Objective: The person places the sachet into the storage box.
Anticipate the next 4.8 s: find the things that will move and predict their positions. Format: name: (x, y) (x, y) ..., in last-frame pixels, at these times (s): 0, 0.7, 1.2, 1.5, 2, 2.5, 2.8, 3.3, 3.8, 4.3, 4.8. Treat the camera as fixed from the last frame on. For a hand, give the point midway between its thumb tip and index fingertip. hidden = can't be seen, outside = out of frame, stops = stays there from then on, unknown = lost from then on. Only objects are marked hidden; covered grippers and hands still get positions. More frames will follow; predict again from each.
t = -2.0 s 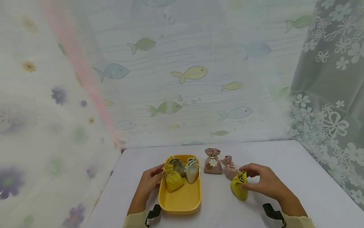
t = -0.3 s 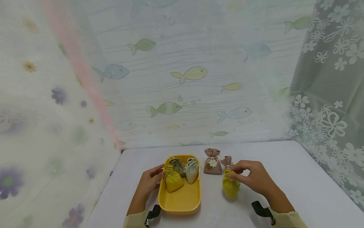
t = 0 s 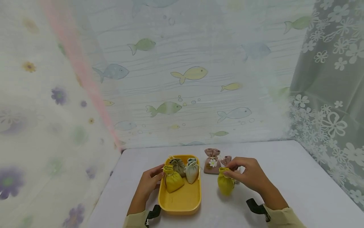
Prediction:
yellow drawstring sachet: (226, 182) (215, 179) (207, 177) (203, 177) (196, 178) (192, 181) (191, 183) (190, 186) stops
right hand: (223, 171) (211, 167) (203, 165) (199, 164) (192, 166) (188, 168) (187, 171) (186, 174) (185, 177) (185, 176) (188, 172)

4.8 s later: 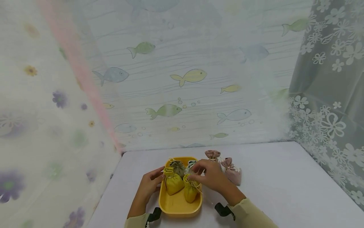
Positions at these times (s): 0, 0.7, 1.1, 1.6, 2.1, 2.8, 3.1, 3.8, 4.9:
pink sachet with white daisy: (213, 156) (213, 156) (209, 163) (208, 163) (208, 164) (210, 166) (210, 167) (206, 160) (189, 165)
right hand: (188, 174) (200, 158) (207, 153) (207, 156) (209, 160) (211, 156) (211, 156) (208, 150) (191, 153)

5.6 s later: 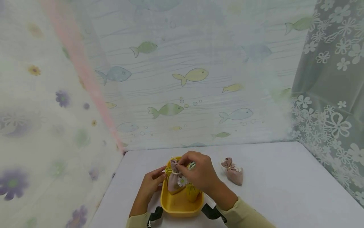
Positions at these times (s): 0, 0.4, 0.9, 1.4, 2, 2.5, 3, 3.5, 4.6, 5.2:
pink sachet with white daisy: (175, 179) (172, 185) (171, 189) (170, 190) (172, 194) stops
right hand: (176, 166) (171, 174) (170, 179) (167, 181) (170, 181) (172, 180) (181, 175) (206, 165) (230, 162) (229, 165)

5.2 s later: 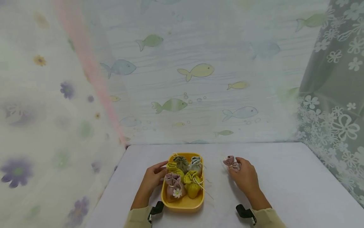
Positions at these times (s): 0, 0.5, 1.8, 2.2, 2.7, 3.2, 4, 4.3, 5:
pink sachet with white daisy: (232, 165) (232, 166) (232, 167) (230, 165) (223, 162) (212, 165) (197, 180) (192, 184) (185, 196)
right hand: (231, 162) (230, 164) (232, 160) (231, 158) (225, 154) (215, 155) (198, 169) (194, 173) (188, 193)

